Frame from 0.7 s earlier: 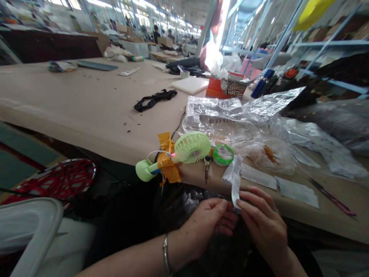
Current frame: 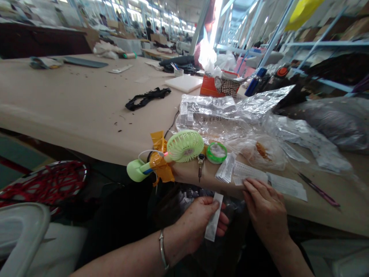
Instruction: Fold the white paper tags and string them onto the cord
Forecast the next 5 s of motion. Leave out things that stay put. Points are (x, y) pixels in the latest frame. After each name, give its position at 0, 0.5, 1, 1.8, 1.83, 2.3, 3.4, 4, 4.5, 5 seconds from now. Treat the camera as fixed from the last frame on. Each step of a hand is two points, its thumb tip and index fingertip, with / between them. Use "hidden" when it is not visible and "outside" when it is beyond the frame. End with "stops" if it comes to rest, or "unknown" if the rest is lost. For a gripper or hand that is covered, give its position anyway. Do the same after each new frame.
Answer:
white printed paper tag: (249, 175) (218, 227) (216, 225) hidden hidden hidden hidden hidden hidden hidden
white printed paper tag: hidden hidden (289, 186) (212, 229) (210, 229) (206, 226) (207, 237) (200, 219) (196, 193) (196, 192)
thin pale green cord: hidden hidden hidden hidden hidden hidden outside outside (168, 262) (164, 255)
left hand: (220, 200)/(224, 208) (228, 209)/(231, 214) (226, 207)/(229, 215) (226, 213)/(225, 216) (225, 213)/(223, 215) (219, 209)/(217, 215) (223, 221)/(219, 235) (209, 209)/(208, 227) (196, 194)/(201, 199) (195, 186)/(201, 195)
right hand: (245, 191)/(243, 182) (225, 231)/(218, 235) (257, 208)/(262, 192) (221, 230)/(213, 233) (217, 231)/(209, 234) (212, 235)/(203, 237) (220, 223)/(216, 203) (209, 207)/(210, 207) (200, 192)/(201, 197) (202, 187)/(202, 192)

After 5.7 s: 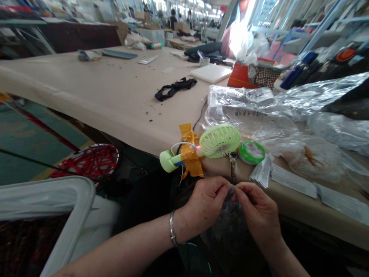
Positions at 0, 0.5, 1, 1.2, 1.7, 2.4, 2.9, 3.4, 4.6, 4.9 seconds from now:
white paper tag: hidden (262, 173) (256, 209) (253, 211) (241, 229) hidden hidden hidden hidden hidden
white printed paper tag: hidden hidden (299, 181) (299, 181) (291, 189) (253, 238) (249, 235) (247, 237) hidden hidden
white printed paper tag: hidden hidden hidden hidden hidden hidden (347, 201) (340, 211) (239, 235) (241, 244)
left hand: (228, 187)/(232, 198) (223, 204)/(225, 199) (260, 198)/(262, 207) (263, 202)/(262, 206) (254, 210)/(254, 213) (264, 214)/(263, 220) (252, 210)/(254, 218) (251, 211)/(256, 220) (252, 212)/(250, 219) (258, 220)/(260, 235)
right hand: (236, 192)/(235, 193) (264, 192)/(267, 179) (267, 230)/(258, 227) (270, 227)/(265, 213) (289, 200)/(285, 194) (256, 240)/(246, 244) (317, 215)/(338, 198) (338, 221)/(333, 212) (250, 242)/(249, 231) (249, 217)/(252, 222)

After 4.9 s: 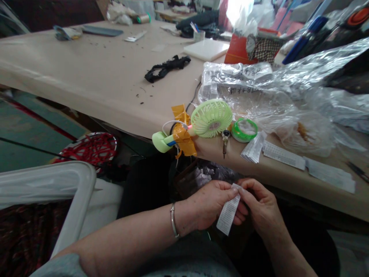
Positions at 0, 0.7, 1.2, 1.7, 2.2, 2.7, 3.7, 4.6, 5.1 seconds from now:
white printed paper tag: (229, 210) (227, 218) (225, 208) (221, 205) (221, 183) (221, 170) (222, 165) hidden hidden
white paper tag: hidden hidden hidden hidden hidden hidden hidden (253, 149) (243, 181)
thin pale green cord: hidden hidden hidden (203, 233) (198, 229) (190, 218) (188, 213) hidden hidden
left hand: (245, 189)/(246, 202) (248, 209)/(244, 221) (245, 198)/(237, 209) (239, 194)/(236, 205) (228, 185)/(227, 199) (219, 165)/(224, 174) (220, 160)/(220, 170) (215, 181)/(218, 177) (249, 172)/(249, 179)
right hand: (238, 189)/(241, 193) (242, 212)/(232, 202) (238, 200)/(236, 182) (236, 196)/(234, 180) (226, 182)/(227, 187) (224, 168)/(225, 173) (226, 161)/(225, 165) (256, 167)/(257, 155) (251, 200)/(242, 195)

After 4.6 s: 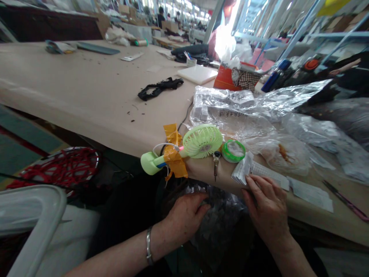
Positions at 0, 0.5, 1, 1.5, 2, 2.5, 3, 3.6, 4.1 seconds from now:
white paper tag: (243, 170) (236, 207) (225, 223) (229, 227) hidden hidden hidden hidden hidden
white printed paper tag: hidden (271, 176) (271, 176) (267, 198) (233, 234) (226, 231) (224, 232) hidden hidden
white printed paper tag: hidden hidden hidden hidden hidden (323, 194) (312, 195) (220, 235) (219, 235)
left hand: (208, 206)/(211, 199) (241, 197)/(241, 204) (237, 207)/(238, 211) (240, 207)/(245, 217) (244, 217)/(244, 218) (235, 209)/(238, 218) (229, 208)/(233, 218) (237, 218)/(233, 222) (231, 210)/(227, 220)
right hand: (247, 189)/(247, 177) (245, 228)/(236, 224) (257, 191)/(259, 177) (264, 207)/(258, 205) (234, 239)/(227, 245) (273, 219)/(276, 202) (301, 209)/(296, 198) (220, 238)/(212, 244) (222, 242)/(212, 244)

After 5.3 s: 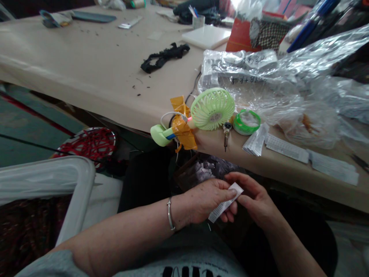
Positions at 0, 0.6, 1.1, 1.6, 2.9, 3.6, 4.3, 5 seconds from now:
white printed paper tag: (225, 203) (219, 197) (218, 175) (218, 161) (221, 159) hidden hidden hidden
white paper tag: hidden hidden hidden hidden hidden hidden (258, 142) (234, 189)
thin pale green cord: hidden hidden (199, 223) (187, 206) (186, 204) (192, 212) (196, 218) hidden
left hand: (244, 192)/(239, 204) (236, 184)/(234, 195) (226, 177)/(226, 188) (218, 157)/(222, 165) (221, 156)/(222, 166) (210, 175)/(215, 177) (228, 186)/(231, 192) (245, 176)/(246, 180)
right hand: (236, 198)/(230, 179) (232, 189)/(230, 174) (224, 175)/(225, 179) (222, 159)/(222, 164) (227, 161)/(225, 163) (248, 127)/(247, 119) (265, 163)/(259, 158) (271, 161)/(275, 147)

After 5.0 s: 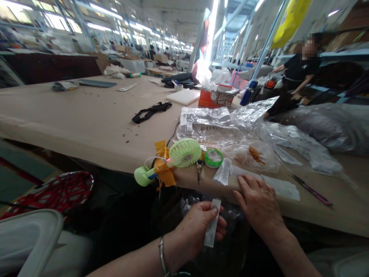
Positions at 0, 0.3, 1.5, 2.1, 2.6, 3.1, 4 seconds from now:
white printed paper tag: (245, 174) (242, 185) (208, 232) (209, 233) hidden hidden hidden
white printed paper tag: hidden hidden (278, 185) (278, 196) (204, 229) (201, 232) (202, 238)
left hand: (219, 207)/(222, 210) (217, 209)/(223, 216) (217, 213)/(219, 220) (217, 215)/(221, 222) (212, 217)/(210, 218) (213, 215)/(212, 221) (215, 221)/(213, 235)
right hand: (238, 189)/(239, 177) (243, 193)/(240, 189) (265, 203)/(274, 185) (272, 208)/(270, 204) (210, 238)/(203, 243) (212, 243)/(206, 236) (214, 226)/(211, 209)

